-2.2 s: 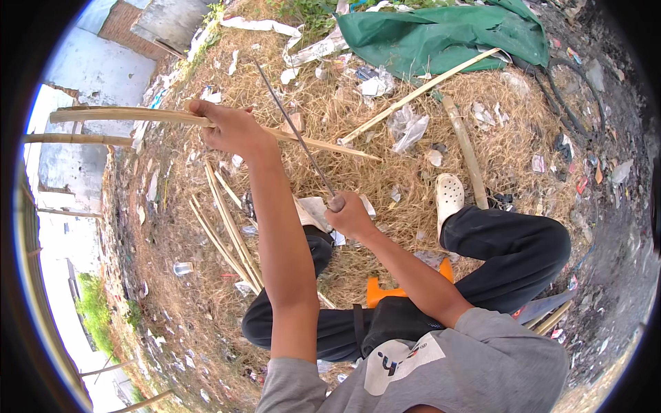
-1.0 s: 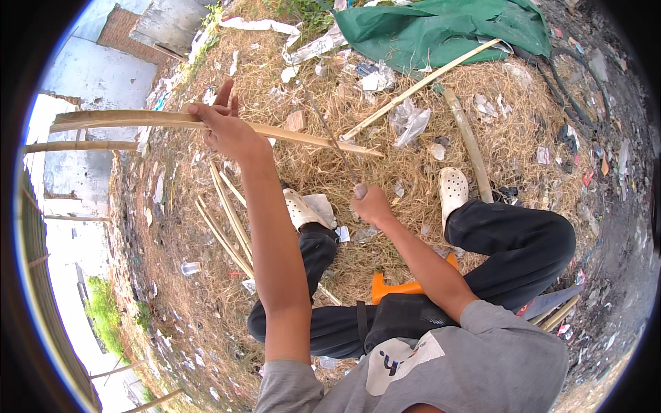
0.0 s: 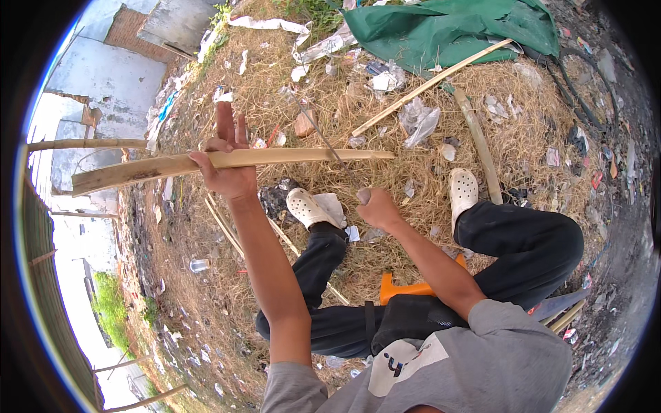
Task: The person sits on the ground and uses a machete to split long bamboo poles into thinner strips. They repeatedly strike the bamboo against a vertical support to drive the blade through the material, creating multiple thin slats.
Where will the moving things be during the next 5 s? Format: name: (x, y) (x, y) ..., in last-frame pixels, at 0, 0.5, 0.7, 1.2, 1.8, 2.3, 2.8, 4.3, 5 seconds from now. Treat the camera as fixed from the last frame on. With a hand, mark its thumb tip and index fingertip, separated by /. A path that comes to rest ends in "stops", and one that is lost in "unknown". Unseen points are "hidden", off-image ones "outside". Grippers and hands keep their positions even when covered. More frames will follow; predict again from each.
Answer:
flat tapered bamboo strip: (236, 158) (243, 167) (241, 164) (241, 150) (233, 152) (150, 179) (229, 264) hidden hidden
machete: (337, 157) (309, 156) (382, 165) (395, 164) (408, 178) (421, 179) (405, 188) (488, 300) (476, 312)
left hand: (188, 154)/(225, 151) (190, 168)/(226, 149) (194, 167)/(230, 144) (201, 143)/(242, 123) (195, 138)/(233, 129) unknown
right hand: (360, 206)/(361, 202) (355, 209)/(356, 205) (394, 204)/(397, 204) (407, 195)/(407, 194) (421, 221)/(423, 218) (432, 208)/(439, 211) (412, 227)/(417, 229) (464, 337)/(472, 335) (484, 346)/(492, 354)

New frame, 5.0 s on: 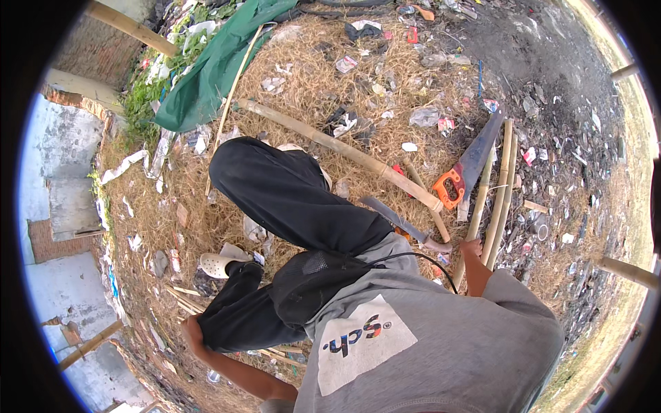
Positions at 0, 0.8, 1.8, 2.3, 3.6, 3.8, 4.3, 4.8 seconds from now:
machete: (405, 225) (405, 225) hidden hidden (393, 212) (375, 198) (220, 79) (68, 238)
thick hollow bamboo pole: (476, 217) (512, 213) (104, 283) (92, 250) (107, 255) (70, 232) (91, 215) (84, 213)
right hand: (461, 242)/(478, 241) (485, 254)/(492, 260) (250, 159)/(244, 129) (435, 251)/(442, 237) (429, 244)/(434, 237) (433, 228)/(438, 227) (310, 172)/(320, 168) (161, 285)/(167, 265)

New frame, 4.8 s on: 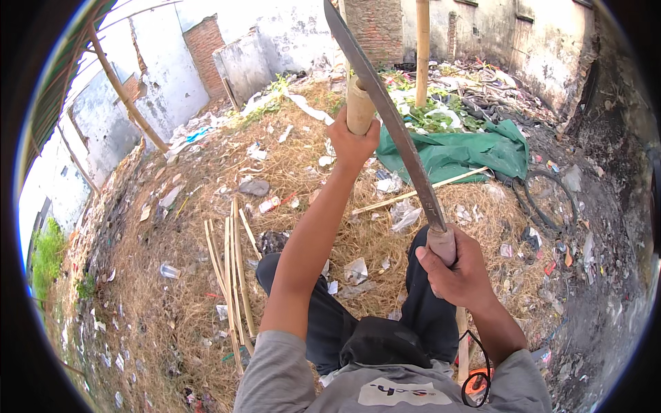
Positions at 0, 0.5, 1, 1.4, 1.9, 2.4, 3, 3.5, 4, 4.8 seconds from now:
machete: (398, 129) (524, 125) (382, 149) (374, 155) (374, 151) (383, 152) (419, 145) (373, 115) (291, 94) (320, 44)
thick hollow bamboo pole: (358, 119) (354, 120) (352, 147) (356, 149) (359, 148) (366, 149) (392, 134) (388, 123) (337, 115) (351, 86)
long bamboo pole: (462, 320) (462, 320) (462, 320) (462, 320) (462, 320) (462, 320) (462, 320) (462, 320) (454, 281) (598, 151)
left hand: (370, 118)/(360, 112) (367, 118)/(356, 111) (363, 145)/(360, 135) (374, 144)/(368, 137) (372, 147)/(369, 136) (380, 145)/(375, 138) (384, 203)/(373, 174) (333, 185)/(332, 203) (249, 163)/(249, 198) (278, 85)/(261, 117)
right hand: (420, 253)/(428, 249) (439, 236)/(448, 227) (413, 255)/(419, 249) (405, 250)/(414, 245) (406, 241)/(412, 233) (398, 246)/(405, 234) (397, 204)/(401, 211) (382, 152)/(384, 175) (447, 330)/(465, 319) (547, 200)/(550, 196)

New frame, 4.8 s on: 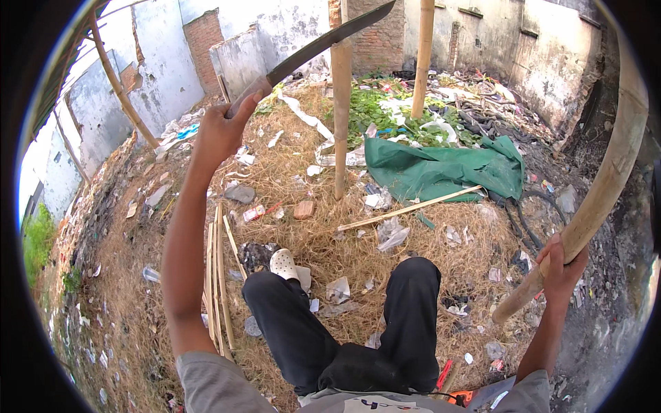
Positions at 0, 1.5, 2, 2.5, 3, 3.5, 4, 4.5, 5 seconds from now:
machete: (308, 53) (295, 59) (307, 69) (311, 66) (323, 83) (311, 55) (300, 52) (287, 55) (298, 56)
thick hollow bamboo pole: (341, 103) (328, 129) (340, 128) (337, 122) (346, 130) (337, 112) (332, 110) (319, 113) (326, 112)
long bamboo pole: (604, 191) (530, 159) (472, 175) (489, 252) (448, 310) (483, 251) (452, 170) (508, 135) (575, 143)
left hand: (257, 99)/(238, 134) (253, 82)/(223, 110) (275, 90)/(243, 116) (269, 97)/(245, 118) (268, 113)/(234, 129) (274, 86)/(243, 102) (269, 79)/(237, 95) (261, 81)/(232, 100) (268, 84)/(240, 100)
right hand: (546, 245)/(550, 240) (551, 250)/(559, 231) (501, 253)/(507, 241) (477, 330)/(487, 325) (438, 361)/(442, 361) (473, 310)/(479, 303) (471, 242)/(476, 226) (499, 196)/(504, 181) (529, 190)/(534, 180)

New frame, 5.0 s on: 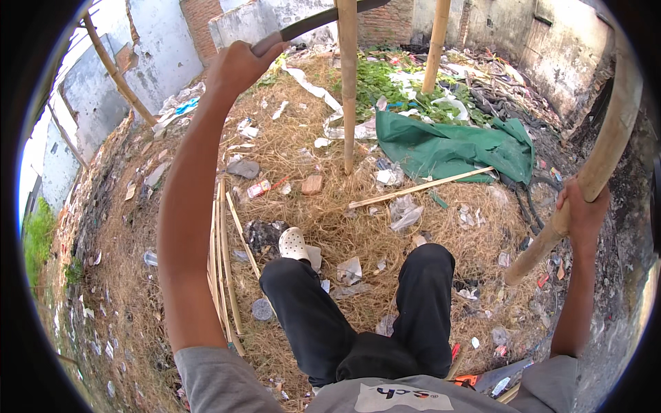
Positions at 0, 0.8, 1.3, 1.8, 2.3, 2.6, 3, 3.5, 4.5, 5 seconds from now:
machete: (318, 20) (342, 32) (348, 67) (341, 117) (355, 100) (352, 107) (354, 98) (349, 108) (333, 118) (337, 124)
thick hollow bamboo pole: (349, 83) (363, 87) (376, 85) (370, 123) (380, 113) (376, 117) (375, 107) (372, 112) (358, 107) (365, 111)
long bamboo pole: (609, 150) (515, 160) (488, 162) (639, 214) (636, 259) (486, 210) (624, 225) (626, 260) (473, 208) (453, 210)
left hand: (284, 49)/(248, 68) (312, 55)/(278, 68) (309, 102)/(273, 117) (295, 164)/(264, 170) (316, 138)/(286, 141) (313, 142)/(284, 145) (316, 136)/(289, 143) (310, 143)/(284, 149) (302, 153)/(279, 160) (303, 156)/(277, 160)
right hand: (560, 187)/(565, 176) (522, 238)/(526, 224) (506, 243)/(513, 227) (565, 259)/(572, 247) (582, 282)/(589, 272) (483, 306)/(489, 292) (550, 259)/(557, 246) (599, 258)/(608, 243) (485, 292)/(488, 281) (465, 287)/(471, 279)

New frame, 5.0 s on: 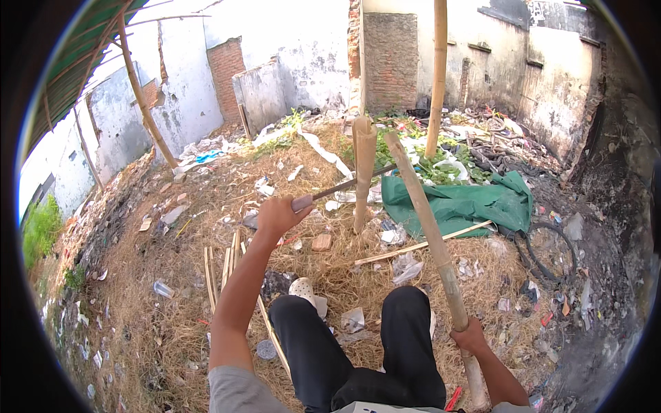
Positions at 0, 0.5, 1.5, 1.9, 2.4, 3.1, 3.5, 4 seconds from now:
machete: (341, 186) (343, 187) (354, 182) (361, 181) (357, 174) (356, 173) (349, 172) (341, 176)
thick hollow bamboo pole: (364, 176) (364, 178) (377, 173) (387, 171) (378, 168) (377, 163) (369, 161) (361, 165)
long bamboo pole: (441, 258) (563, 192) (530, 199) (443, 257) (557, 238) (522, 199) (553, 227) (521, 188)
left hand: (312, 211)/(290, 213) (312, 210)/(291, 212) (327, 200)/(304, 201) (341, 197)/(317, 198) (334, 190)/(312, 195) (332, 195)/(310, 199) (323, 193)/(301, 199) (325, 193)/(304, 199)
right hand: (456, 325)/(462, 318) (488, 302)/(496, 295) (511, 303)/(515, 293) (454, 293)/(462, 288) (507, 255)/(515, 246) (476, 258)/(484, 250) (545, 200)/(549, 189) (502, 231)/(505, 225)

